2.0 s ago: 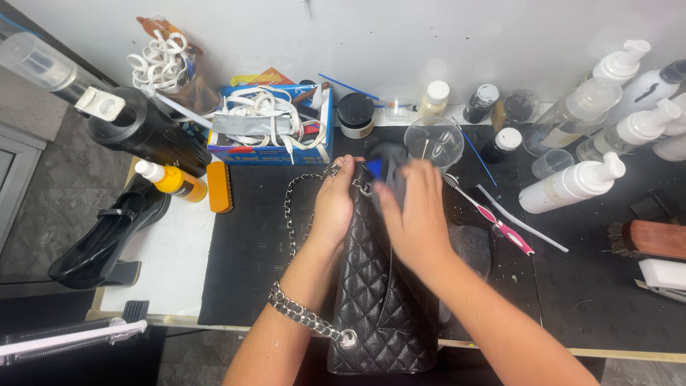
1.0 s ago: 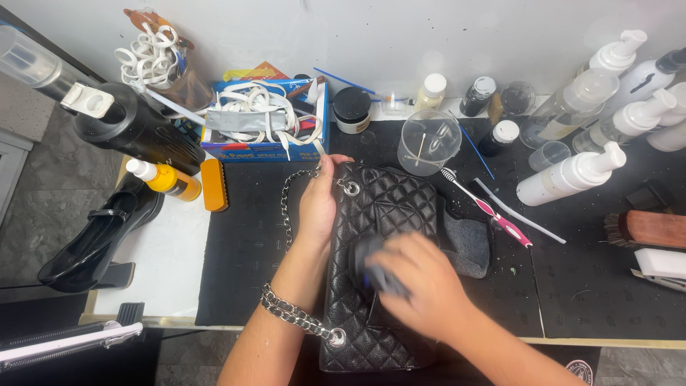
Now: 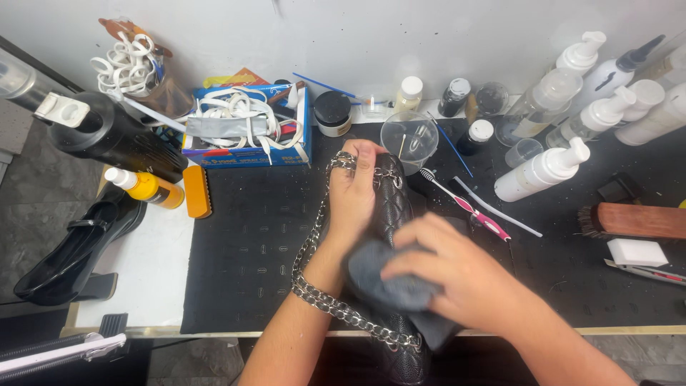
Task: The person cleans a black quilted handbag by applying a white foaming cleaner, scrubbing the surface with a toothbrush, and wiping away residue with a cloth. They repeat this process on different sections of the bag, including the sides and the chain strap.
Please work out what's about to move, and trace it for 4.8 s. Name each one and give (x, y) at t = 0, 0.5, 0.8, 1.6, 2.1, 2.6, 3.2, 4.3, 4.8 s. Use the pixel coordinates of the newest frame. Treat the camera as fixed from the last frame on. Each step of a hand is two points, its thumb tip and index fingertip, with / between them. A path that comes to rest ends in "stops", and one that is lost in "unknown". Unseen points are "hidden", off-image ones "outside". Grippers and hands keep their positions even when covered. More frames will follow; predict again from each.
black quilted handbag with chain strap: (394, 263) (398, 264) (396, 264) (411, 280) (407, 269) (401, 260) (403, 263) (332, 271) (369, 272)
grey wiping cloth with blue lining: (394, 284) (393, 269) (403, 284) (426, 168) (462, 161) (421, 309) outside (492, 253) (492, 253)
left hand: (364, 145)/(383, 155) (361, 154)/(390, 164) (363, 155)/(385, 165) (391, 197)/(382, 147) (402, 196)/(382, 130) (404, 175)/(411, 158) (395, 167)/(402, 152) (278, 250)/(310, 236) (306, 246)/(338, 225)
right hand: (410, 297)/(392, 278) (408, 285)/(392, 266) (409, 306)/(397, 287) (396, 169)/(398, 134) (435, 150)/(448, 134) (401, 331)/(405, 297) outside/(291, 350) (458, 286)/(467, 242) (427, 324)/(417, 251)

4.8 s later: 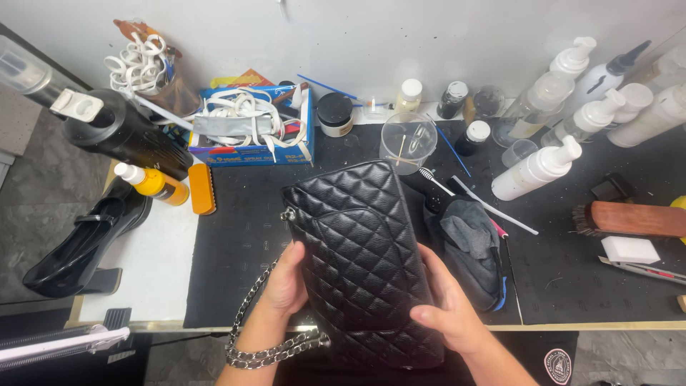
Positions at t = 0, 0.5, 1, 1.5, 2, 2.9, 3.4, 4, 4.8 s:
black quilted handbag with chain strap: (362, 263) (414, 238) (397, 230) (392, 236) (368, 232) (365, 241) (350, 243) (348, 240) (352, 236)
white foam pump bottle: (535, 170) (535, 170) (535, 170) (535, 170) (535, 170) (552, 181) (399, 175) (388, 221) (378, 324)
left hand: (301, 238)/(332, 219) (251, 228)/(276, 240) (260, 268)/(273, 248) (269, 279)/(264, 271) (372, 183)/(367, 121) (349, 155)/(370, 146) (331, 155)/(356, 146) stops
right hand: (418, 310)/(408, 243) (472, 278)/(458, 230) (436, 262)/(435, 221) (414, 275)/(425, 224) (398, 297)/(404, 230) (529, 184)/(577, 150) (397, 199)/(371, 142) (384, 245)/(356, 194) (388, 357)/(331, 314)

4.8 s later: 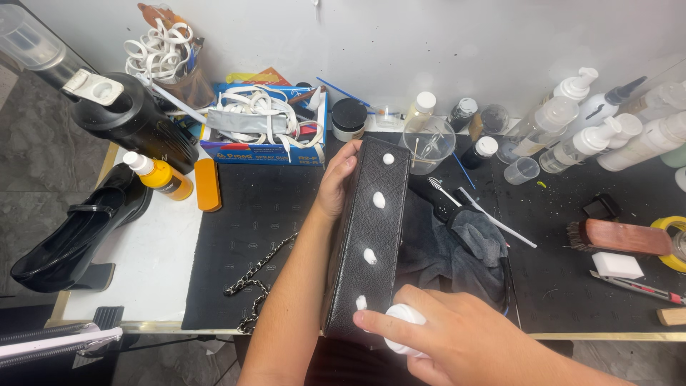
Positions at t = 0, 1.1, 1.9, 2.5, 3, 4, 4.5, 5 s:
black quilted handbag with chain strap: (370, 241) (364, 245) (359, 247) stops
white foam pump bottle: (405, 328) (564, 194) stops
pink and white toothbrush: (450, 196) (450, 196) (450, 196) (450, 196) (490, 220) (426, 175) (424, 178) (408, 186)
right hand: (416, 361)/(364, 316) (553, 190)/(619, 165) (530, 256)/(543, 225) (519, 247)/(514, 230) (524, 244)/(528, 230) (451, 197)/(438, 168) (438, 191)/(425, 167) (429, 195)/(413, 171)

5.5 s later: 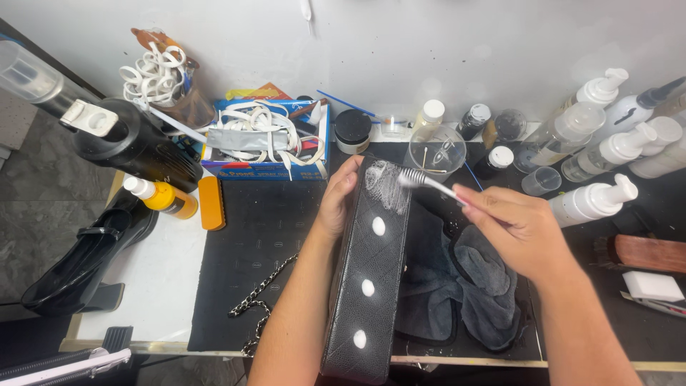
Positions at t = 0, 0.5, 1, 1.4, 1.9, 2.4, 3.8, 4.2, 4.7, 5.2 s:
black quilted handbag with chain strap: (368, 268) (364, 265) (370, 265) (372, 269) (371, 266) (367, 268) (369, 267) (366, 266) (368, 267) (358, 257)
pink and white toothbrush: (456, 196) (436, 231) (419, 186) (418, 200) (442, 233) (413, 263) (439, 298) (441, 256) (433, 268) (463, 255)
left hand: (350, 173)/(374, 166) (350, 172)/(375, 168) (353, 173)/(376, 172) (358, 174)/(378, 172) (357, 173)/(379, 171) (355, 173)/(377, 170) (354, 170)/(377, 168) (353, 171)/(375, 169) (354, 172)/(377, 171) (344, 164)/(363, 150)
right hand: (465, 217)/(456, 190) (451, 236)/(439, 214) (425, 207)/(418, 182) (432, 213)/(423, 187) (450, 251)/(443, 225) (427, 258)/(416, 235) (449, 295)/(436, 271) (454, 270)/(446, 246) (436, 282)/(427, 260) (466, 264)/(463, 241)

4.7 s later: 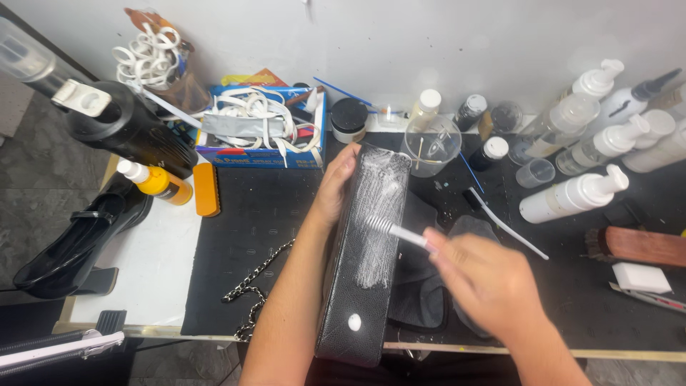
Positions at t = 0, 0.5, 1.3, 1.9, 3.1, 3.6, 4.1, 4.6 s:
black quilted handbag with chain strap: (363, 252) (353, 244) (372, 240) stops
white foam pump bottle: (572, 195) (572, 195) (495, 247) (405, 270) (563, 196) stops
pink and white toothbrush: (427, 244) (458, 236) (452, 236) (452, 236) (452, 236) (452, 236) (494, 224) (398, 222)
left hand: (351, 157)/(373, 157) (340, 151)/(359, 137) (332, 147)/(355, 147) (332, 145)/(355, 144) (335, 145)/(357, 144) (334, 147)/(358, 144) stops
right hand: (430, 264)/(422, 243) (460, 250)/(457, 227) (480, 266)/(489, 207) (408, 294)/(354, 257) (539, 200)/(638, 162) (510, 260)/(543, 233) (492, 242)/(494, 231) (425, 237)/(427, 222)

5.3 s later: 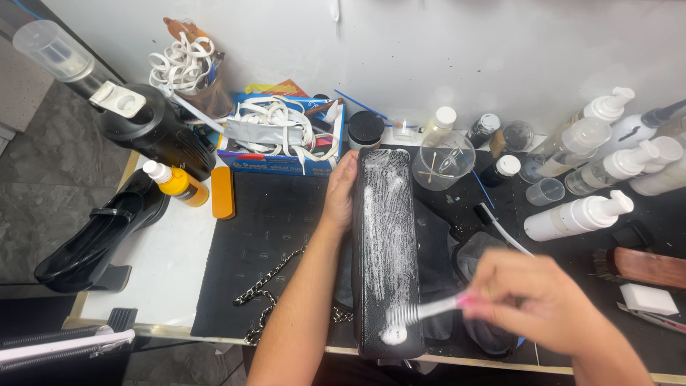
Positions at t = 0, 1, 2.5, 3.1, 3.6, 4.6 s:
pink and white toothbrush: (461, 301) (480, 295) (445, 317) (472, 289) (472, 331) (483, 325)
left hand: (352, 158)/(373, 156) (351, 160)/(373, 160) (355, 162)/(375, 159) (359, 164)/(380, 160) (363, 163)/(382, 163) (367, 163)/(383, 164)
right hand: (470, 299)/(480, 296) (480, 325)/(485, 318) (445, 322)/(455, 314) (472, 312)/(484, 302) (476, 352)/(489, 338) (480, 352)/(503, 339)

